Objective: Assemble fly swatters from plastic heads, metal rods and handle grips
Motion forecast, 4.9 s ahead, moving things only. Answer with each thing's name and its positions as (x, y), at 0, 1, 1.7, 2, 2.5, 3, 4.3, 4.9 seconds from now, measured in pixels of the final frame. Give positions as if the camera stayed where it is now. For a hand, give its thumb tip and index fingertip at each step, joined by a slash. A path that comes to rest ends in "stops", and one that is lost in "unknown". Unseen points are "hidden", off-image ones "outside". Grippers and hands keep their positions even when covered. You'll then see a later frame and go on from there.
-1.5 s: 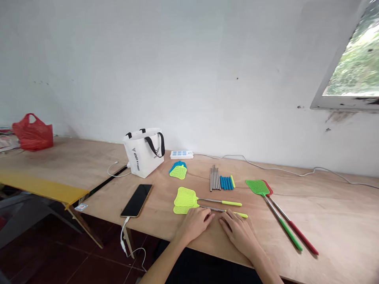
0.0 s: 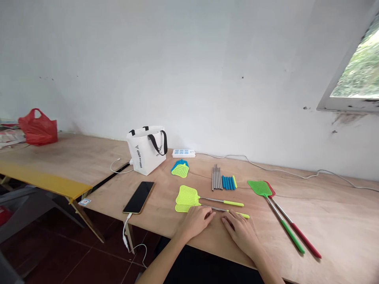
left hand: (213, 212)/(209, 221) (211, 208)/(210, 213) (209, 208)/(208, 207) (210, 206)/(209, 210) (214, 213)/(212, 220) (214, 213)/(212, 220) (214, 213)/(213, 216) (201, 190)/(209, 191)
right hand: (224, 218)/(222, 222) (224, 217)/(222, 222) (224, 218)/(222, 222) (224, 217)/(222, 222) (224, 218)/(222, 223) (223, 218)/(222, 222) (237, 208)/(236, 212) (243, 210)/(241, 208)

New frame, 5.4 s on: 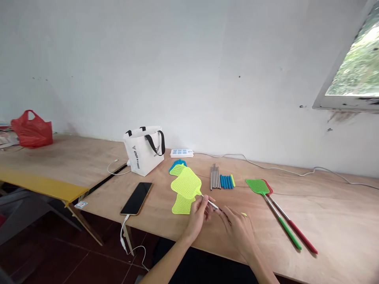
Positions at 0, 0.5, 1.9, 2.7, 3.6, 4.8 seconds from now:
yellow-green telescopic fly swatter: (207, 200) (195, 190) (203, 201) (199, 197) (201, 193) (207, 208)
left hand: (208, 197)/(214, 204) (162, 174)/(166, 181) (212, 201)/(222, 208) (189, 184)/(196, 196) (155, 173)/(164, 177) (206, 201)/(215, 210)
right hand: (220, 211)/(221, 222) (243, 207)/(242, 210) (220, 212)/(217, 214) unknown

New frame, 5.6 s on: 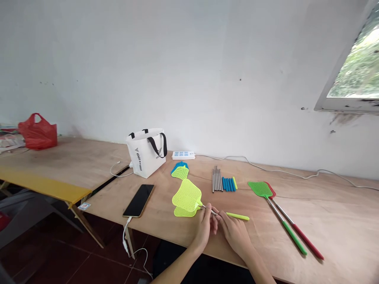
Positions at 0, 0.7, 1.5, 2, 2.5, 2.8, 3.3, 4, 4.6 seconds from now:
yellow-green telescopic fly swatter: (207, 209) (206, 208) (195, 204) (184, 199) (184, 200) (185, 202) (193, 214) (196, 214) (196, 209)
left hand: (212, 204)/(217, 214) (204, 201)/(211, 210) (180, 188)/(189, 197) (139, 176)/(147, 188) (127, 180)/(142, 187) (128, 182)/(142, 193) (181, 197)/(188, 213) (183, 199)/(192, 208) (188, 195)/(193, 210)
right hand: (219, 217)/(218, 224) (219, 217)/(219, 222) (216, 218)/(213, 223) (239, 217)/(241, 227) (247, 219)/(255, 232) (241, 219)/(247, 231) (205, 222)/(201, 229) (207, 225)/(210, 228) (213, 224)/(213, 232)

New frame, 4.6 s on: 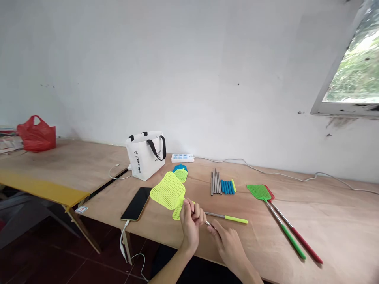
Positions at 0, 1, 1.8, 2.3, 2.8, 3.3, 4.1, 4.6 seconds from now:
yellow-green telescopic fly swatter: (194, 212) (178, 204) (196, 217) (204, 206) (215, 206) (215, 211) (216, 209) (212, 207)
left hand: (187, 199)/(191, 213) (120, 189)/(131, 195) (183, 202)/(189, 217) (202, 198)/(206, 204) (227, 225)/(227, 234) (202, 207)/(205, 205) (210, 208)/(212, 211) (198, 202)/(204, 197)
right hand: (212, 227)/(212, 236) (251, 220)/(254, 229) (212, 223)/(209, 229) (222, 218)/(218, 217) (238, 219)/(223, 205) (234, 210)/(233, 217) (228, 212)/(225, 212) (235, 216)/(221, 203)

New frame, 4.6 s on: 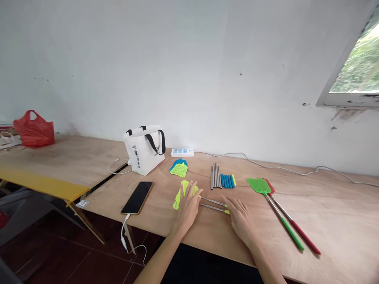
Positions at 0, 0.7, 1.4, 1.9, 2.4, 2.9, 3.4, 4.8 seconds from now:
yellow-green telescopic fly swatter: (210, 207) (207, 204) (198, 196) (193, 192) (186, 198) (201, 206) (190, 194) (208, 207)
left hand: (198, 197)/(204, 192) (217, 213)/(208, 236) (177, 178)/(181, 189) (155, 173)/(162, 178) (158, 181)/(166, 194) (193, 194)/(202, 206) (168, 178)/(173, 189) (207, 199)/(216, 210)
right hand: (235, 210)/(221, 198) (226, 210)/(221, 211) (222, 212)/(222, 218) (243, 209)/(245, 218) (220, 213)/(223, 224) (211, 213)/(209, 219) (229, 211)/(230, 219) (217, 213)/(211, 213)

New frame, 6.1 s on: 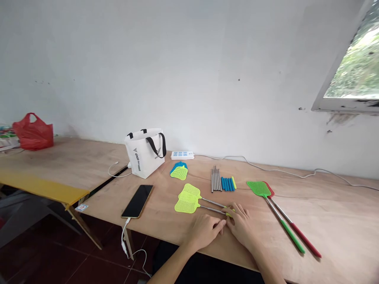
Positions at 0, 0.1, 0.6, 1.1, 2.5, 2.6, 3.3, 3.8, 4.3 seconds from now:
yellow-green telescopic fly swatter: (213, 203) (213, 203) (213, 203) (213, 203) (213, 203) (213, 203) (212, 207) (242, 189) (271, 203)
yellow-green telescopic fly swatter: (210, 209) (211, 208) (210, 208) (210, 208) (210, 208) (210, 208) (209, 209) (238, 191) (263, 204)
left hand: (226, 220)/(225, 237) (226, 220)/(225, 237) (216, 213)/(214, 223) (215, 214)/(212, 223) (215, 214)/(215, 218) (215, 214)/(214, 218) (218, 218)/(216, 224) stops
right hand: (230, 217)/(221, 211) (230, 217)/(221, 210) (221, 219)/(220, 224) (220, 219)/(217, 221) (220, 219)/(217, 222) (220, 219)/(217, 222) (224, 217)/(220, 218) (253, 204)/(249, 204) (275, 215)/(271, 208)

